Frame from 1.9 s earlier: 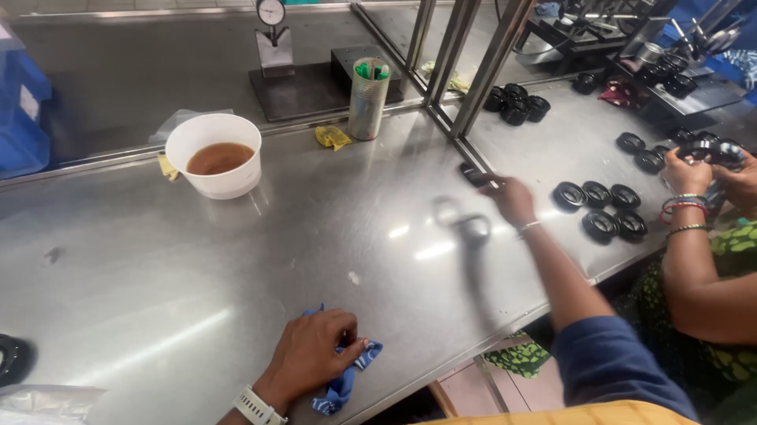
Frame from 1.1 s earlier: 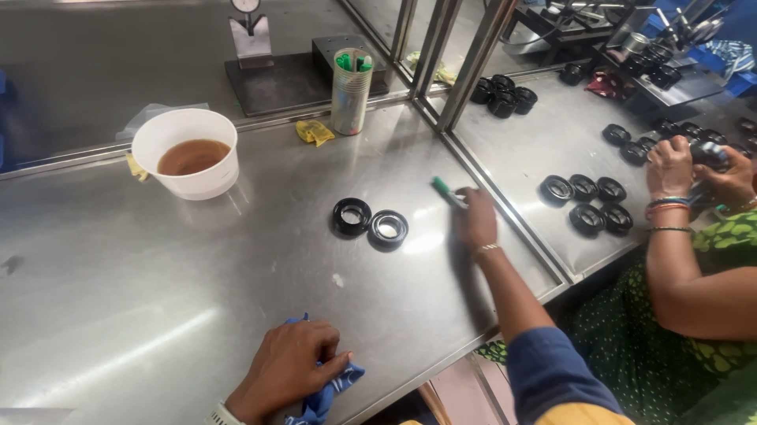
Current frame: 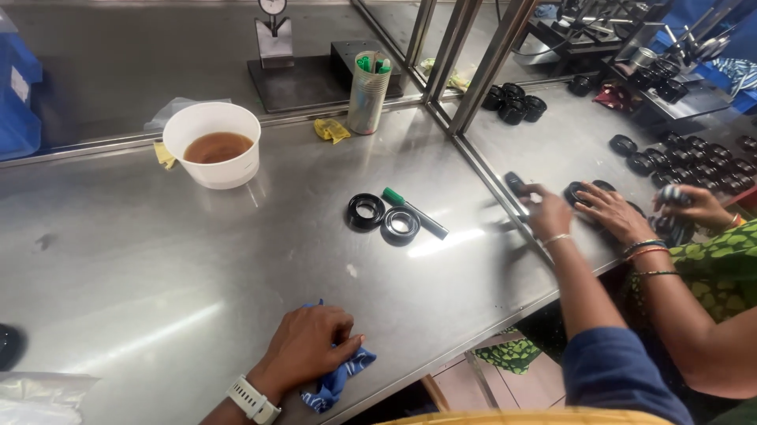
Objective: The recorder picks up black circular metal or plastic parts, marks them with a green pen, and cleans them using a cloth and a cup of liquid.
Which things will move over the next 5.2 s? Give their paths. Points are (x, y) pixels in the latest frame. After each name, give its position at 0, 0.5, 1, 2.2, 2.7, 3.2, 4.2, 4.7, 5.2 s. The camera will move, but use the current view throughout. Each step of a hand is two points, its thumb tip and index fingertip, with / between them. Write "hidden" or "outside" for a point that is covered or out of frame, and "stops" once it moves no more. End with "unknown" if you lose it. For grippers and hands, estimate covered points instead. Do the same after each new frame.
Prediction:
green marker pen: (415, 213) (415, 213) (415, 213) (415, 213) (415, 213) (415, 213) (415, 213) (196, 309) (207, 322)
blue patterned cloth: (338, 378) (336, 377) (334, 379) (338, 371) (335, 376) (335, 376) (338, 376) (338, 383) (268, 388)
black ring part: (516, 184) (283, 244) stops
black ring part: (531, 203) (422, 219) (422, 219) (422, 219) (422, 219) (422, 219) (349, 266) (342, 275) (334, 284)
black ring part: hidden (573, 223) (566, 218) (322, 250) stops
black ring part: hidden (538, 198) (538, 198) (538, 198) (540, 199) (493, 206) (360, 199) (307, 212) (307, 212)
black ring part: hidden (563, 194) (563, 194) (560, 188) (533, 203) (503, 220) (395, 211) (351, 219) (351, 219)
left hand: (359, 341)/(331, 350) (359, 342)/(332, 351) (358, 341)/(331, 349) (360, 337)/(335, 345) (357, 336)/(335, 342) (356, 336)/(330, 345) (357, 339)/(333, 345) (358, 361)/(336, 348) (236, 313)/(224, 285)
right hand: (521, 200)/(522, 193) (466, 196)/(464, 190) (556, 234)/(574, 226) (554, 205)/(551, 185) (540, 213)/(546, 203) (497, 218)/(501, 211) (343, 224)/(365, 201) (277, 290)/(296, 281) (298, 296)/(304, 280)

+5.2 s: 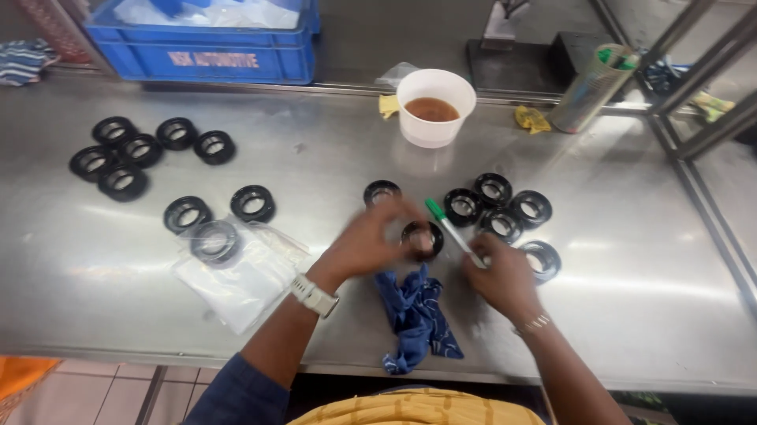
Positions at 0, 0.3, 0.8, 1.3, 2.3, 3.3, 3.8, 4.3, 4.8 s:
green marker pen: (454, 233) (518, 238) (555, 228) (517, 251) (531, 144) (447, 156) (461, 169) (510, 138) (507, 149)
black ring part: (382, 195) (402, 200) (427, 209) (421, 208) stops
left hand: (425, 246)/(420, 221) (437, 219)/(399, 180) (446, 200)/(422, 175) (489, 274)/(475, 265) (512, 333)/(470, 345) (502, 343)/(465, 352) (502, 342)/(460, 345) stops
right hand: (465, 257)/(473, 246) (549, 265)/(546, 255) (592, 257)/(574, 247) (557, 246)/(549, 245) (511, 147)/(518, 140) (429, 170)/(442, 163) (452, 178)/(465, 170) (492, 146)/(505, 146) (489, 157)/(503, 155)

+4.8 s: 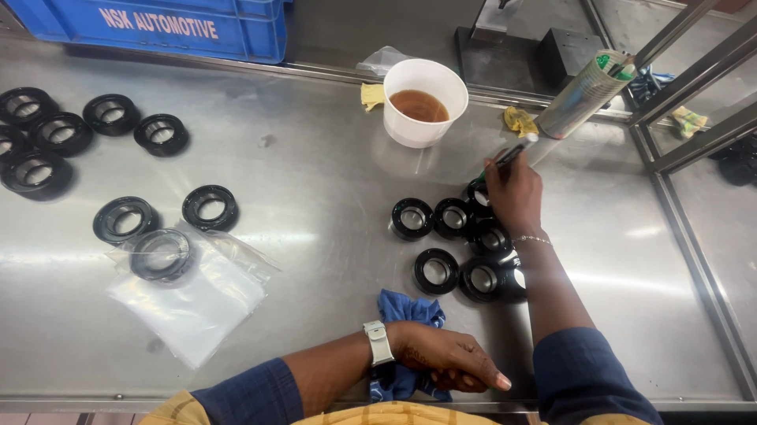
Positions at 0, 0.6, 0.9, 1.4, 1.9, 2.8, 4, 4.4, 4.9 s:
green marker pen: (506, 158) (524, 200) (514, 203) (551, 180) (582, 191) (542, 239) (476, 234) (457, 232) (599, 272)
left hand: (505, 380)/(456, 373) (503, 378)/(455, 371) (503, 378)/(456, 373) (504, 380)/(455, 373) (504, 380)/(456, 376) (503, 388)/(455, 376) (507, 389)/(458, 377) (503, 389)/(456, 378) (482, 290)/(482, 324)
right hand: (484, 162)/(499, 161) (499, 203)/(513, 200) (498, 204)/(511, 201) (530, 182)/(544, 182) (547, 190)/(559, 190) (509, 240)/(521, 235) (448, 245)/(461, 235) (431, 242)/(443, 234) (566, 266)/(570, 266)

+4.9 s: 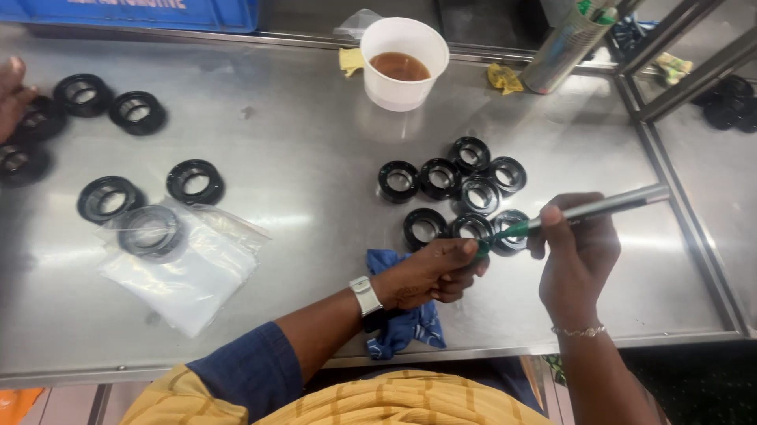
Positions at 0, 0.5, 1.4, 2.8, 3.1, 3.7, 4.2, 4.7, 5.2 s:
green marker pen: (582, 213) (529, 249) (582, 222) hidden hidden hidden hidden hidden (577, 226)
blue patterned cloth: (402, 316) (402, 316) (415, 331) (395, 327) stops
yellow cleaning rag: (504, 79) (504, 79) (504, 79) (393, 54) (402, 60) (383, 56) (388, 63) (440, 62) (513, 224)
black ring part: (425, 229) (425, 229) (425, 229) (425, 226) (428, 229) (432, 234) (434, 236) (427, 211) (549, 238)
left hand: (470, 240)/(472, 275) (471, 251)/(466, 285) (420, 323)/(413, 297) (444, 260)/(427, 219) (443, 260)/(430, 221) (446, 262)/(433, 217) (454, 259)/(432, 204) (458, 223)/(417, 190) (521, 256)/(525, 195)
right hand: (551, 210)/(555, 211) (490, 256)/(496, 250) (590, 238)/(573, 213) (395, 53)/(398, 43) (397, 48)/(400, 40) (375, 71)/(382, 58) (386, 79)/(385, 60) (445, 48)/(437, 53) (517, 213)/(506, 192)

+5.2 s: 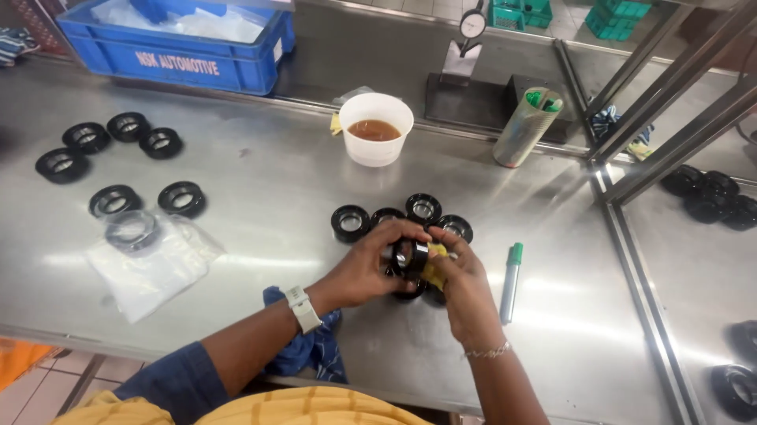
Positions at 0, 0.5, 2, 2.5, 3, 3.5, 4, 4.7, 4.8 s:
yellow cleaning rag: (435, 264) (404, 254) (299, 321) (337, 283) (352, 246) (349, 248) (356, 240) (365, 243) (358, 241)
black ring part: (350, 222) (350, 222) (360, 214) (299, 210) (330, 241) (331, 245) (259, 201) (203, 176) (203, 176)
black ring part: (408, 257) (398, 250) (190, 151) stops
black ring part: (387, 218) (387, 218) (387, 218) (387, 218) (387, 218) (387, 218) (387, 218) (334, 224) (349, 236)
left hand: (419, 285)/(423, 231) (397, 283)/(387, 250) (369, 239)/(368, 204) (302, 236)/(313, 195) (340, 289)/(340, 217) (339, 278)/(349, 217) (272, 221)/(265, 183) (340, 249)/(353, 212) (349, 246)/(362, 217)
right hand: (433, 253)/(431, 235) (412, 243)/(411, 222) (314, 311)/(309, 300) (342, 279)/(336, 273) (365, 232)/(366, 208) (362, 237)/(365, 215) (370, 231)/(383, 216) (377, 243)/(388, 220) (364, 239)/(379, 213)

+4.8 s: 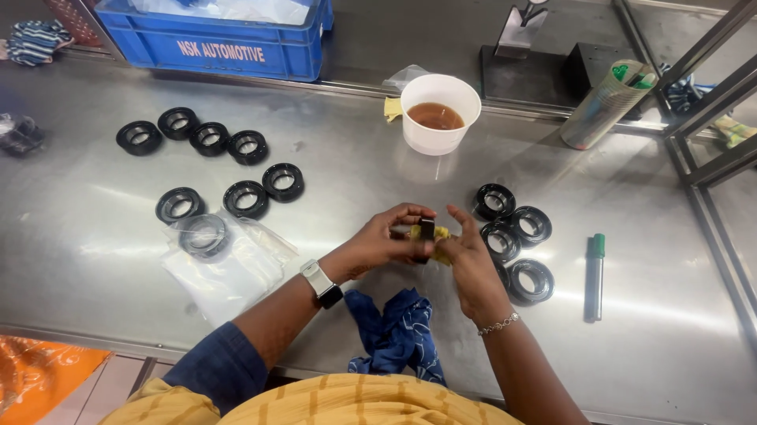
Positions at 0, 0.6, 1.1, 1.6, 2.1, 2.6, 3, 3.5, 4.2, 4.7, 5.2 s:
yellow cleaning rag: (435, 243) (437, 243) (436, 222) (432, 258) (432, 239) (435, 246) (494, 222) (458, 238) (451, 242) (449, 243) (448, 236)
black ring part: (426, 238) (423, 243) (357, 219) (312, 209) stops
black ring part: (499, 241) (499, 241) (499, 241) (499, 241) (499, 241) (499, 241) (499, 241) (408, 222) (441, 237) (437, 241) (412, 221)
black ring part: (494, 201) (494, 201) (494, 201) (390, 236) (417, 238) (418, 243) (359, 198) (338, 194) stops
left hand: (429, 250)/(432, 216) (431, 285)/(436, 218) (380, 228)/(359, 198) (404, 259)/(411, 205) (420, 257)/(420, 215) (429, 240)/(418, 236) (374, 214)/(369, 180) (413, 246)/(414, 207) (443, 257)/(446, 212) (443, 234)/(434, 241) (430, 226)/(423, 213)
right hand: (437, 240)/(447, 210) (445, 234)/(444, 209) (443, 216)/(459, 191) (443, 249)/(429, 227) (435, 240)/(441, 211) (440, 239)/(439, 211) (506, 221)/(528, 217) (468, 229)/(460, 213) (457, 240)/(464, 212) (456, 237)/(447, 215) (452, 239)/(457, 211)

